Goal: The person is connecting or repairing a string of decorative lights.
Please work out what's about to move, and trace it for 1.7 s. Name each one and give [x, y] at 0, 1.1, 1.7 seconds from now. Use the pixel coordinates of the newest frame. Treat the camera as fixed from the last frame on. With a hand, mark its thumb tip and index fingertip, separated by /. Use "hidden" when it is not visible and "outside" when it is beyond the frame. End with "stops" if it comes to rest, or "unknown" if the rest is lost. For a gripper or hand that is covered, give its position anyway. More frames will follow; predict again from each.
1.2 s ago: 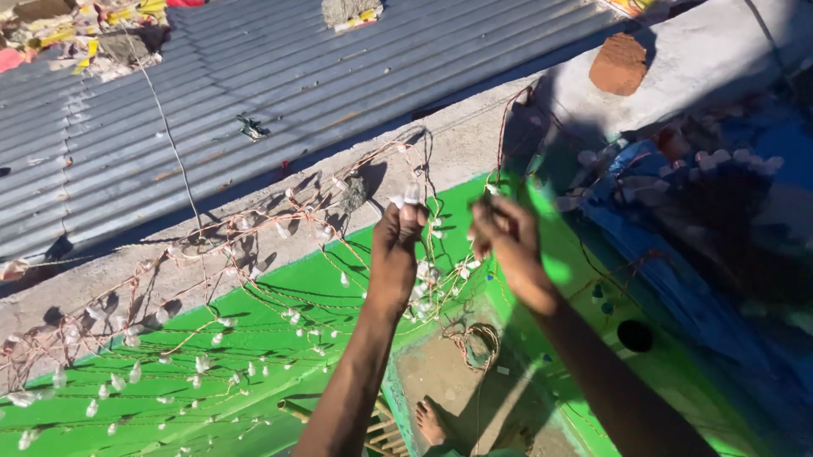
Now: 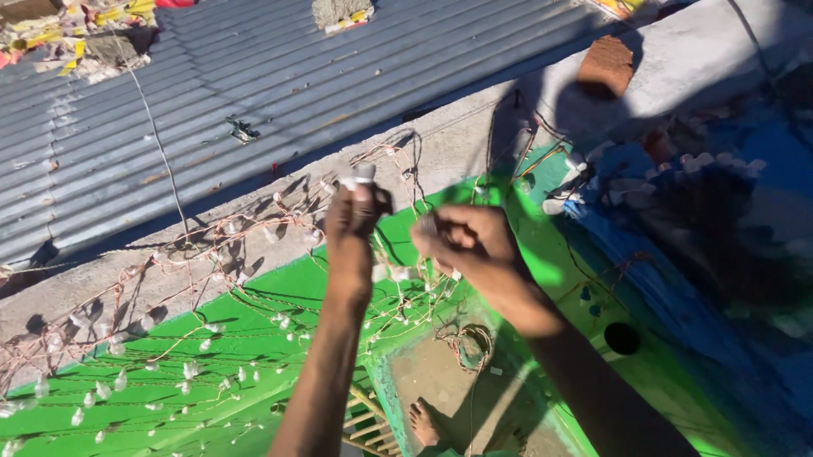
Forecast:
bunch of white string light bulbs: [360, 178] [314, 139] [16, 211]
left hand: [360, 189]/[380, 198] [307, 160]/[339, 181] [27, 232]/[85, 251]
right hand: [417, 247]/[416, 240] [414, 277]/[400, 260] [412, 288]/[401, 292]

